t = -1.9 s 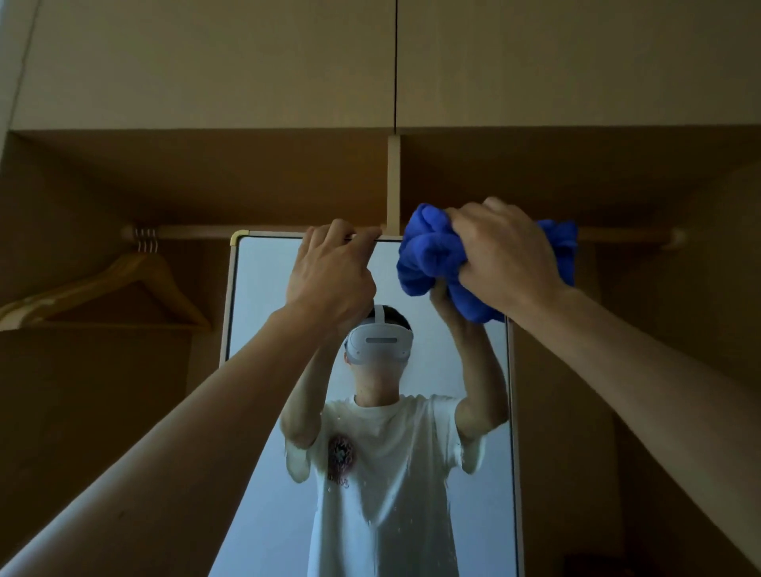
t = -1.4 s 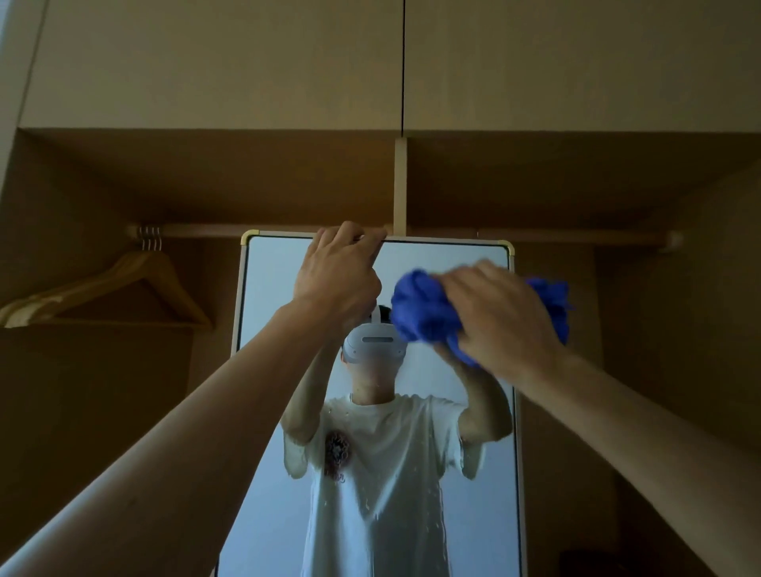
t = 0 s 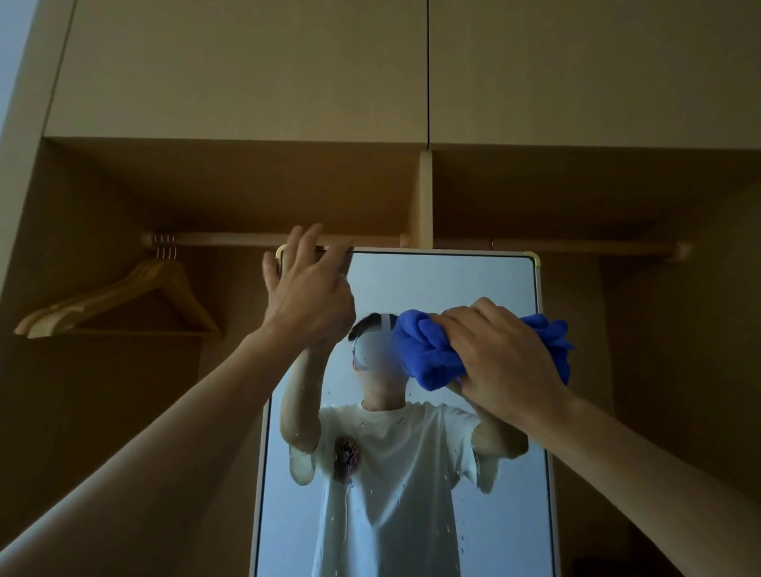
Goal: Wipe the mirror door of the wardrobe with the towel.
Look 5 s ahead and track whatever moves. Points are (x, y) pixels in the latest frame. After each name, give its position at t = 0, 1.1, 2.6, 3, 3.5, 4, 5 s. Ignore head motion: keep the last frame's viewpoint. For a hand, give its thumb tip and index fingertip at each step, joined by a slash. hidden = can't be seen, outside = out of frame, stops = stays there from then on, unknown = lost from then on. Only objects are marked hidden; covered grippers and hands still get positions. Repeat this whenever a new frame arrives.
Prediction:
blue towel: (478, 349) (404, 276) (327, 428) (344, 348) (340, 470) (360, 521) (399, 440)
left hand: (340, 283)/(348, 243) (294, 340)/(279, 284) (237, 395)/(275, 402) (235, 418)/(273, 408) (239, 436)/(276, 437) (268, 444)/(286, 442) (280, 452)/(281, 442)
right hand: (454, 364)/(443, 335) (386, 279)/(374, 261) (310, 430)/(288, 420) (330, 364)/(316, 341) (315, 462)/(298, 446) (334, 517)/(313, 505) (384, 438)/(359, 428)

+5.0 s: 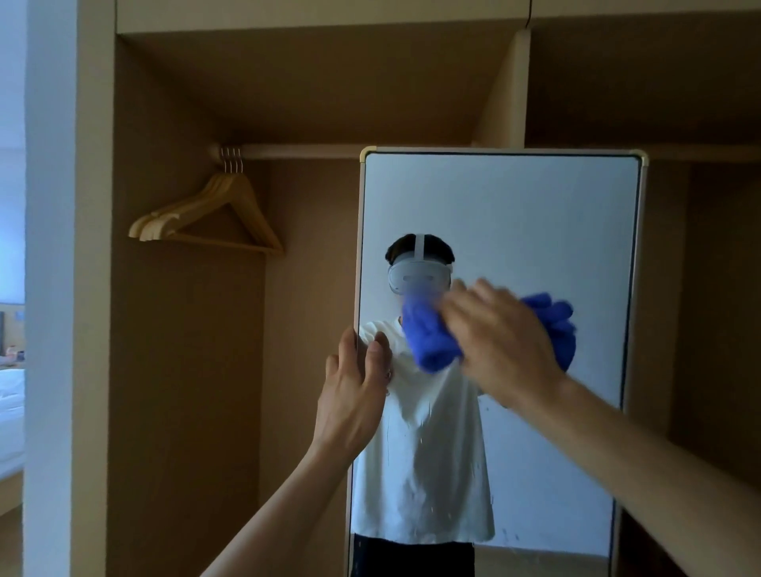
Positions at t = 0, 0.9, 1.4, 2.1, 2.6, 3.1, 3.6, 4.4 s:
blue towel: (487, 335) (490, 365) (527, 417) (555, 397) (523, 375) (505, 291) (574, 304) (625, 352)
left hand: (374, 343)/(369, 337) (388, 348)/(360, 334) (412, 358)/(349, 332) (425, 351)/(350, 327) (420, 350)/(351, 326) (399, 352)/(379, 327) (417, 355)/(358, 324) (518, 395)/(493, 346)
right hand: (472, 334)/(449, 324) (476, 359)/(450, 350) (509, 410)/(477, 403) (535, 388)/(504, 379) (502, 370)/(476, 362) (488, 295)/(468, 284) (558, 301)/(530, 287) (610, 345)/(575, 331)

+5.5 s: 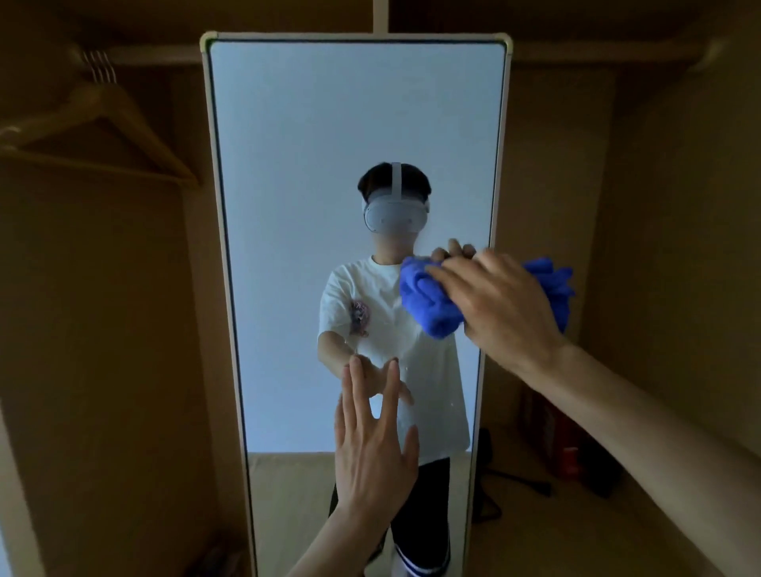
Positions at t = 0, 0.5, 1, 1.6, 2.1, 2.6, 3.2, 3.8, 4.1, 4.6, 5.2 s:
blue towel: (485, 297) (476, 347) (484, 352) (479, 360) (475, 328) (447, 344) (419, 331) (391, 347) (362, 396) (332, 349) (295, 338)
left hand: (414, 428)/(392, 362) (408, 430)/(393, 370) (406, 427)/(391, 365) (392, 430)/(378, 364) (386, 440)/(375, 372) (376, 430)/(366, 365) (341, 422)/(332, 363) (290, 416)/(273, 364) (285, 405)/(257, 353) (273, 418)/(258, 363) (250, 428)/(239, 364)
right hand: (471, 285)/(442, 267) (461, 340)/(433, 325) (471, 347)/(441, 324) (466, 355)/(439, 330) (457, 316)/(435, 296) (428, 337)/(405, 321) (401, 328)/(375, 309) (373, 344)/(351, 329) (339, 387)/(324, 373) (311, 342)/(299, 329) (273, 332)/(261, 315)

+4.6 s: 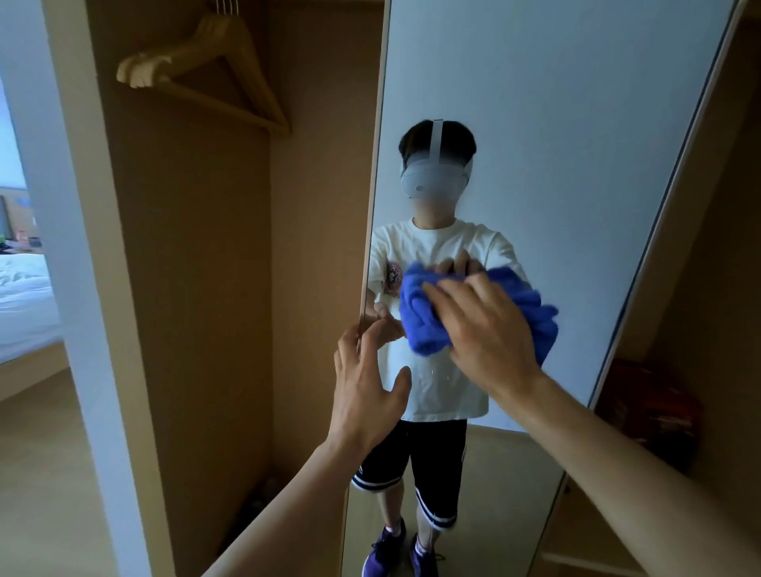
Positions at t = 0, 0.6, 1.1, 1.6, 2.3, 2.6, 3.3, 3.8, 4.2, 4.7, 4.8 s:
blue towel: (476, 315) (442, 300) (424, 275) (436, 331) (433, 361) (413, 438) (431, 452) (472, 445) (512, 385) (512, 426) (528, 400)
left hand: (404, 374)/(400, 321) (376, 381)/(371, 320) (353, 391)/(358, 333) (350, 384)/(363, 339) (347, 395)/(360, 365) (337, 399)/(357, 381) (363, 425)/(359, 384) (394, 444)/(350, 395) (393, 449)/(347, 399) (411, 441)/(353, 396) (418, 438)/(366, 390)
right hand: (456, 307)/(438, 292) (422, 293)/(404, 274) (413, 270)/(396, 256) (419, 331)/(403, 309) (414, 359)/(397, 332) (380, 437)/(370, 414) (404, 447)/(388, 427) (445, 441)/(428, 415) (491, 384)/(471, 351) (485, 416)/(469, 392) (502, 395)/(487, 367)

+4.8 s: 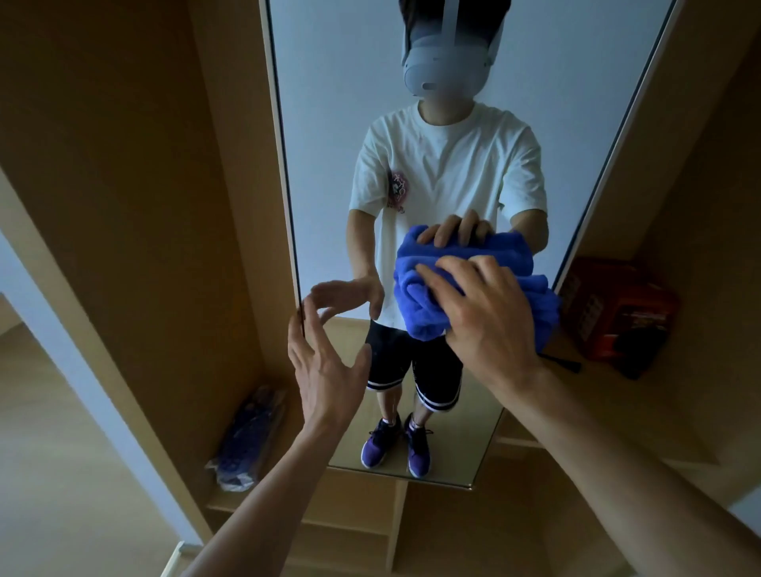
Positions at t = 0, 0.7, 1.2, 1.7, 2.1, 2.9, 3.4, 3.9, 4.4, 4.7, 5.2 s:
blue towel: (474, 300) (525, 307) (539, 327) (528, 387) (543, 332) (465, 376) (479, 361) (527, 323) (478, 316) (344, 311) (373, 369)
left hand: (366, 345)/(307, 299) (471, 343)/(452, 274) (485, 356)/(469, 297) (468, 409)/(465, 354) (472, 351)/(479, 296) (406, 406)/(406, 352) (333, 369)/(302, 313) (331, 350)/(285, 292) (322, 349)/(297, 283) (275, 300)/(301, 282) (286, 327)/(301, 302)
right hand: (447, 296)/(431, 266) (490, 303)/(475, 270) (504, 321)/(485, 295) (496, 391)/(482, 363) (514, 330)/(496, 294) (430, 381)/(421, 355) (478, 380)/(467, 330) (517, 341)/(546, 313) (470, 328)/(497, 307) (332, 322)/(354, 292) (367, 392)/(366, 338)

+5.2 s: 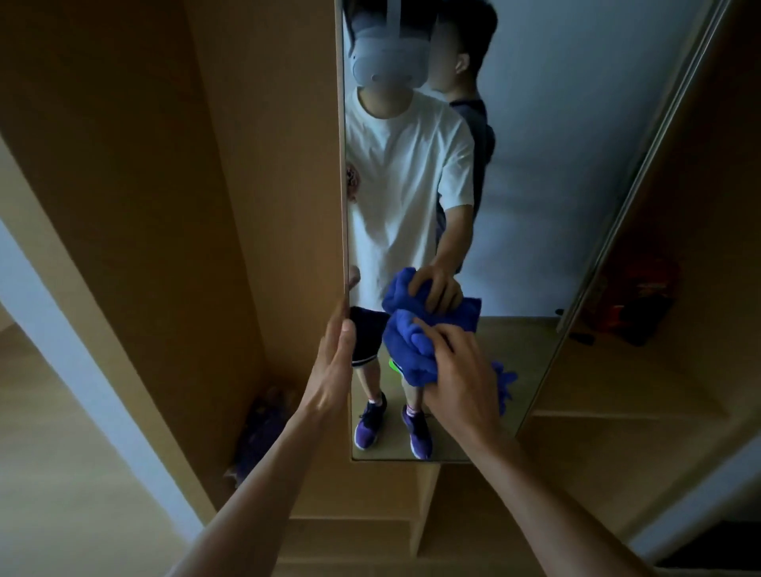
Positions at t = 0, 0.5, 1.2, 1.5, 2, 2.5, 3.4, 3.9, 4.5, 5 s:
blue towel: (430, 353) (416, 350) (401, 366) (405, 372) (404, 387) (401, 365) (406, 388) (431, 397) (456, 395) (479, 391)
left hand: (349, 317)/(355, 291) (339, 342)/(347, 320) (325, 341)/(361, 335) (332, 348)/(360, 338) (338, 350)/(370, 368) (325, 346)/(356, 341) (341, 378)/(379, 384) (354, 382)/(373, 373) (382, 394)/(349, 345) (396, 396)/(346, 351)
right hand: (425, 376)/(420, 323) (395, 352)/(373, 322) (380, 375)/(366, 344) (386, 376)/(368, 343) (382, 393)/(365, 369) (380, 361)/(371, 366) (381, 389)/(367, 382) (410, 399)/(392, 390) (443, 395)/(422, 383) (461, 389)/(450, 379)

